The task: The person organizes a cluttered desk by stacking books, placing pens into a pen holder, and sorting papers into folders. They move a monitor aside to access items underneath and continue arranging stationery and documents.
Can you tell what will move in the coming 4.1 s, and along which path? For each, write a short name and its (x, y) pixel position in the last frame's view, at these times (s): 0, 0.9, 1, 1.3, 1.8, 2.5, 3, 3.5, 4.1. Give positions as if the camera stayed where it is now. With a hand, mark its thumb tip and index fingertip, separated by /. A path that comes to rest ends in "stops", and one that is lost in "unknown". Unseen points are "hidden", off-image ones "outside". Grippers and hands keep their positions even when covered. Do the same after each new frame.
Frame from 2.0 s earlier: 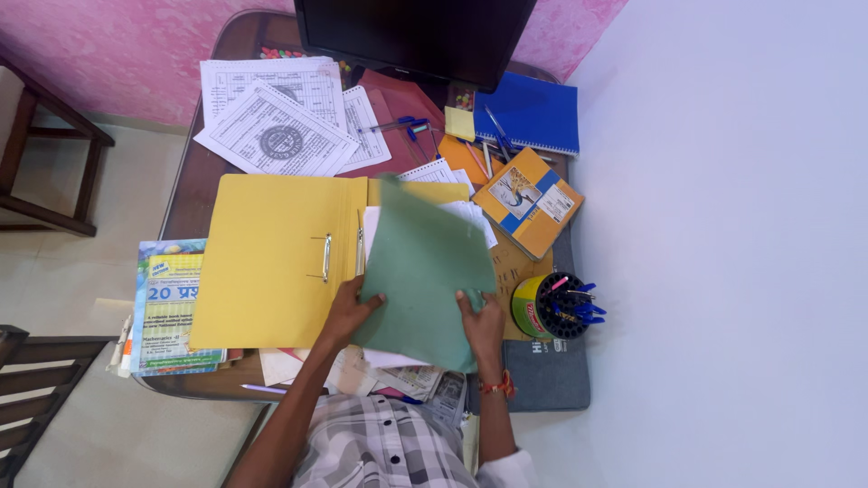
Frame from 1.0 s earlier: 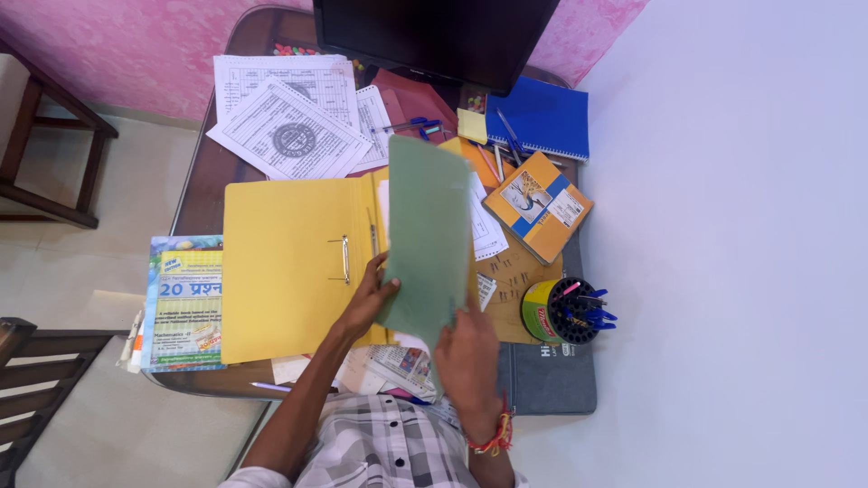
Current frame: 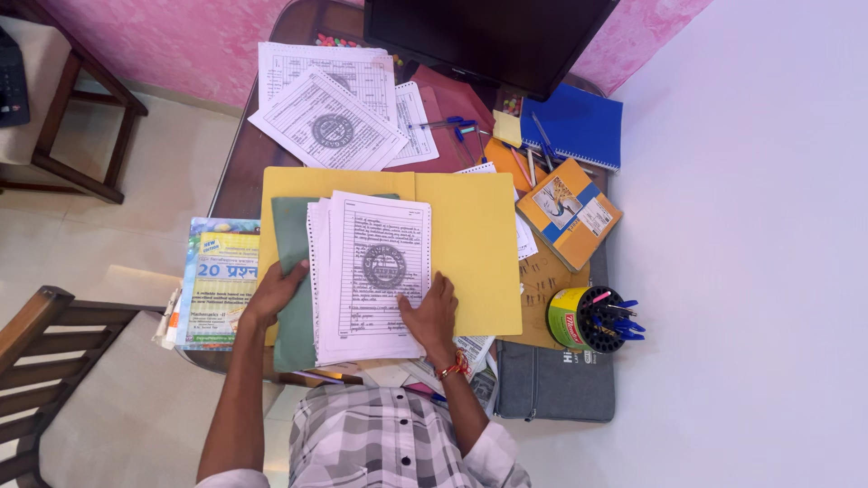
yellow file folder: (434, 255) (426, 257) (426, 259) (392, 278) (394, 305) (402, 304) stops
green folder: (294, 278) (422, 195) stops
stack of printed sheets with round seal: (373, 275) (348, 262) (349, 262) (324, 260) (314, 298) (308, 293) stops
income tax rate sheets with black bands: (522, 233) (522, 233) (522, 233) (522, 233) (471, 208) (505, 175) (523, 246) (354, 316) (322, 311)
left hand: (306, 262)/(311, 262) (315, 258)/(280, 209) (315, 250)/(272, 214) (290, 241)/(261, 221) (275, 287)/(252, 265) (369, 239)/(328, 181) (437, 310)/(427, 265) (357, 352)/(334, 306) (282, 277)/(263, 259)
right hand: (399, 297)/(438, 272) (482, 300)/(530, 286) (485, 307)/(533, 291) (476, 355)/(498, 333) (517, 254)/(559, 260) (570, 194)/(588, 185) (600, 230)/(624, 208) (340, 293)/(357, 247) (339, 304)/(335, 281)

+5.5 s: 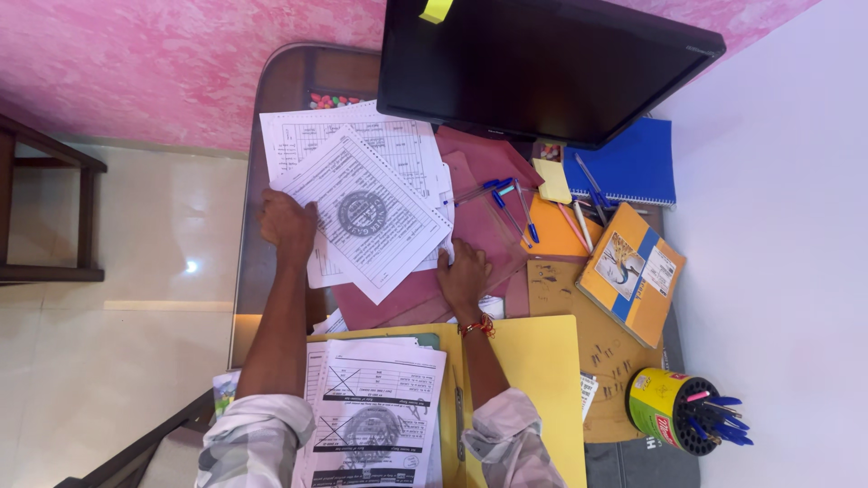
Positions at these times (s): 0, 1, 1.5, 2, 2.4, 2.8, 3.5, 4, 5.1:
bunch of printed forms with round seal: (361, 203) (361, 237) (447, 324) (528, 426) (584, 464) (585, 480) (562, 476) outside outside
left hand: (315, 204)/(272, 197) (319, 263)/(304, 241) (426, 391)/(414, 374) outside outside/(490, 477) outside/(482, 454) (507, 486)/(481, 453) outside outside
right hand: (442, 252)/(452, 245) (456, 260)/(448, 242) (478, 354)/(479, 322) (567, 434)/(566, 401) (630, 460)/(635, 428) (641, 437)/(646, 413) (593, 467)/(614, 445) (611, 484)/(620, 472) outside

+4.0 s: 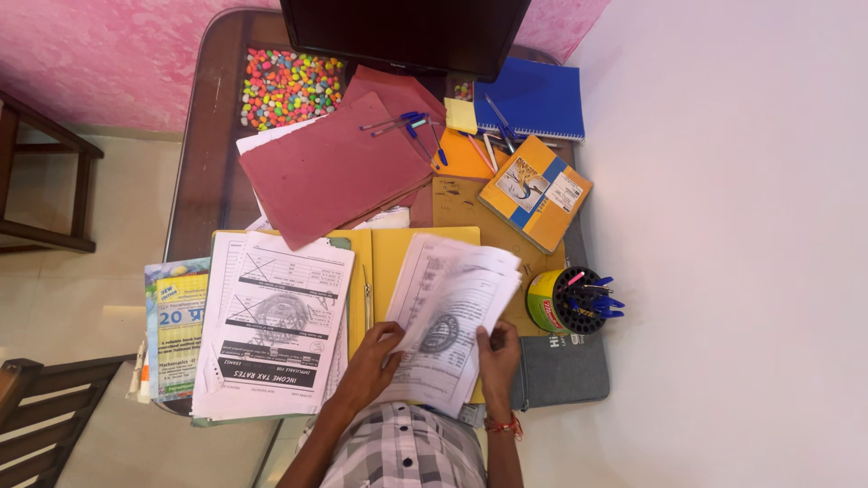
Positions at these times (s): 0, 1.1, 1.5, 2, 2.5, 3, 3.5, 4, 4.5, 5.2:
bunch of printed forms with round seal: (445, 323) (436, 346) (435, 339) (435, 311) (438, 311) (447, 317) (418, 334) (435, 324) (444, 322) (325, 340)
left hand: (399, 355)/(403, 337) (397, 346)/(389, 282) (399, 341)/(386, 289) (382, 335)/(370, 299) (399, 341)/(386, 315) (407, 354)/(390, 322) (416, 366)/(408, 339) (410, 364)/(396, 342) (424, 367)/(385, 335) (304, 396)/(265, 358)
right hand: (479, 328)/(490, 321) (460, 357)/(468, 348) (455, 349)/(461, 332) (459, 336)/(480, 315) (469, 327)/(481, 295) (451, 353)/(472, 302) (467, 358)/(499, 319) (472, 365)/(492, 323) (451, 381)/(444, 344) (459, 357)/(468, 325)

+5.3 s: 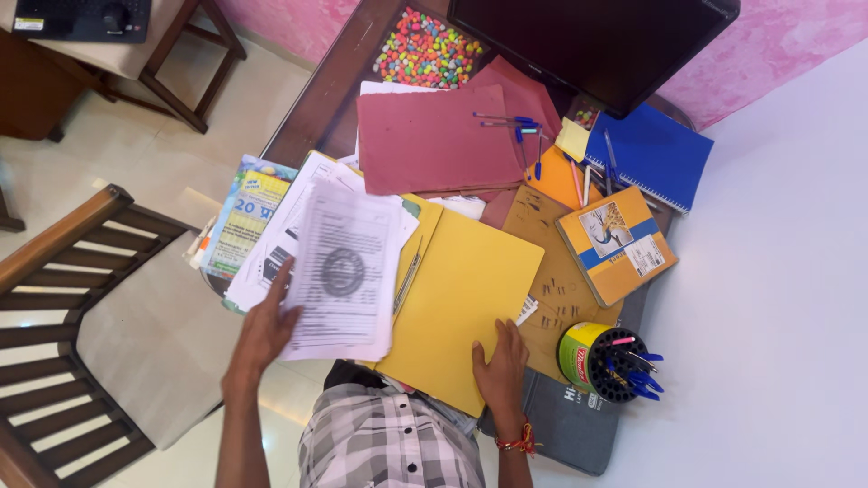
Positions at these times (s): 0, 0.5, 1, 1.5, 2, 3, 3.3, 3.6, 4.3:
yellow file folder: (418, 285) (404, 271) (400, 272) (402, 276) (406, 279) (410, 288) stops
bunch of printed forms with round seal: (345, 274) (329, 248) (336, 259) (339, 255) (349, 244) stops
maroon folders: (438, 140) (438, 140) (438, 140) (438, 140) (438, 140) (452, 142) (458, 148) stops
left hand: (300, 311)/(289, 259) (278, 271)/(263, 225) (279, 271)/(268, 243) (279, 259)/(269, 229) (280, 216)/(269, 187) (392, 150)/(385, 144) (413, 169)/(407, 147) (415, 169)/(415, 141) (395, 107)/(379, 103)
right hand: (477, 346)/(500, 322) (465, 336)/(493, 309) (459, 326)/(487, 302) (470, 325)/(518, 315) (467, 329)/(507, 317) (441, 283)/(464, 265) (441, 251)/(464, 244) (459, 202)/(473, 209) (446, 218)/(452, 222)

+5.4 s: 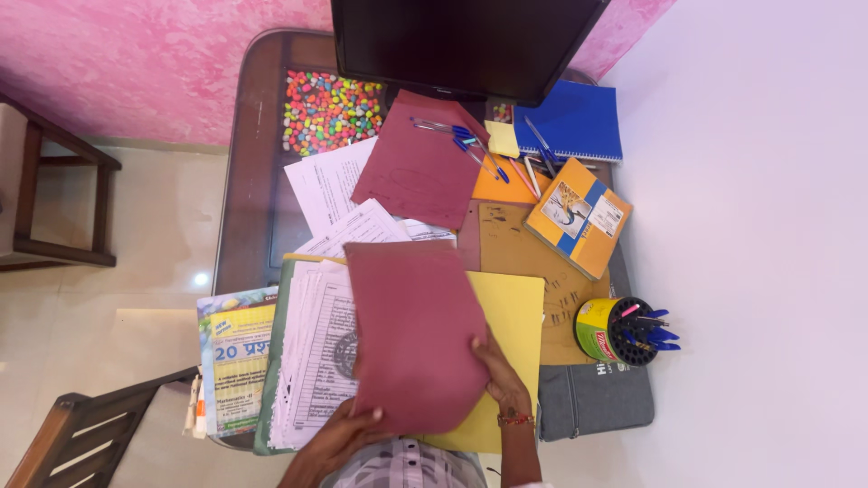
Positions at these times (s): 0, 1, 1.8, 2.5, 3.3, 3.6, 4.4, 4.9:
maroon folders: (414, 336) (437, 463) (569, 323) (606, 267) (597, 230) (601, 219) (631, 227) (789, 231)
orange notebook with peacock cover: (579, 218) (579, 218) (579, 218) (579, 218) (582, 211) (632, 165) (587, 137) (587, 137)
left hand: (380, 411)/(385, 394) (379, 376)/(384, 339) (454, 304)/(437, 289) (464, 296)/(437, 284) (458, 281)/(433, 272) (458, 279)/(434, 273) (457, 281)/(436, 273) (499, 241)/(481, 224)
right hand: (471, 333)/(474, 314) (488, 404)/(486, 382) (600, 358)/(629, 319) (673, 420)/(653, 409) (562, 207)/(565, 188) (708, 119)/(722, 110) (588, 187)/(592, 178) (560, 281)/(589, 258)

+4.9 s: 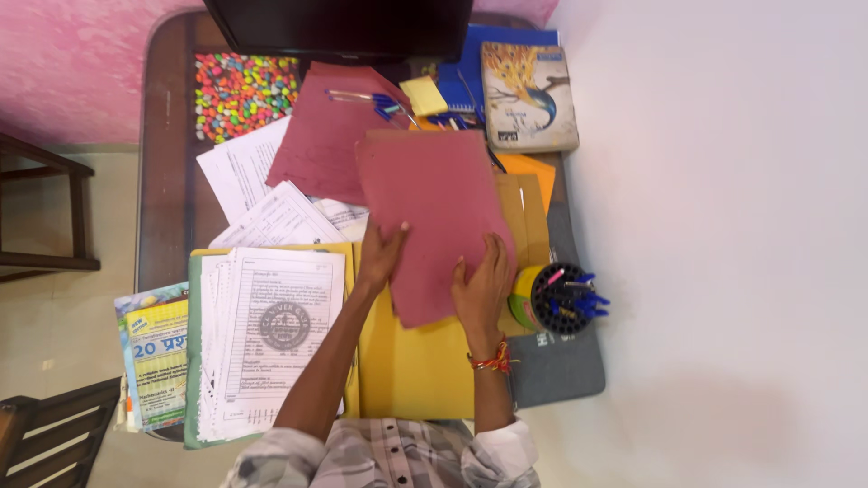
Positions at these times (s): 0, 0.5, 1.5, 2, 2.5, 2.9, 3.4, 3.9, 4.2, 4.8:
maroon folders: (437, 224) (64, 364) stops
bunch of printed and handwritten sheets: (282, 221) (282, 221) (285, 209) (388, 220) (338, 301) (328, 316) (392, 278) (556, 268) (369, 304) (349, 318)
left hand: (404, 226)/(389, 209) (242, 296)/(217, 276) (205, 322)/(192, 304) (216, 325)/(179, 293) (270, 338)/(252, 296) (236, 389)/(219, 325) (317, 373)/(317, 353) (264, 386)/(254, 358) (271, 380)/(264, 356) (241, 392)/(265, 352)
right hand: (462, 262)/(488, 236) (365, 349)/(371, 315) (319, 209)/(338, 211) (425, 241)/(437, 233) (361, 323)/(363, 299) (365, 321)/(369, 302) (409, 303)/(428, 277) (526, 281)/(523, 263) (390, 331)/(394, 318) (371, 343)/(376, 333)

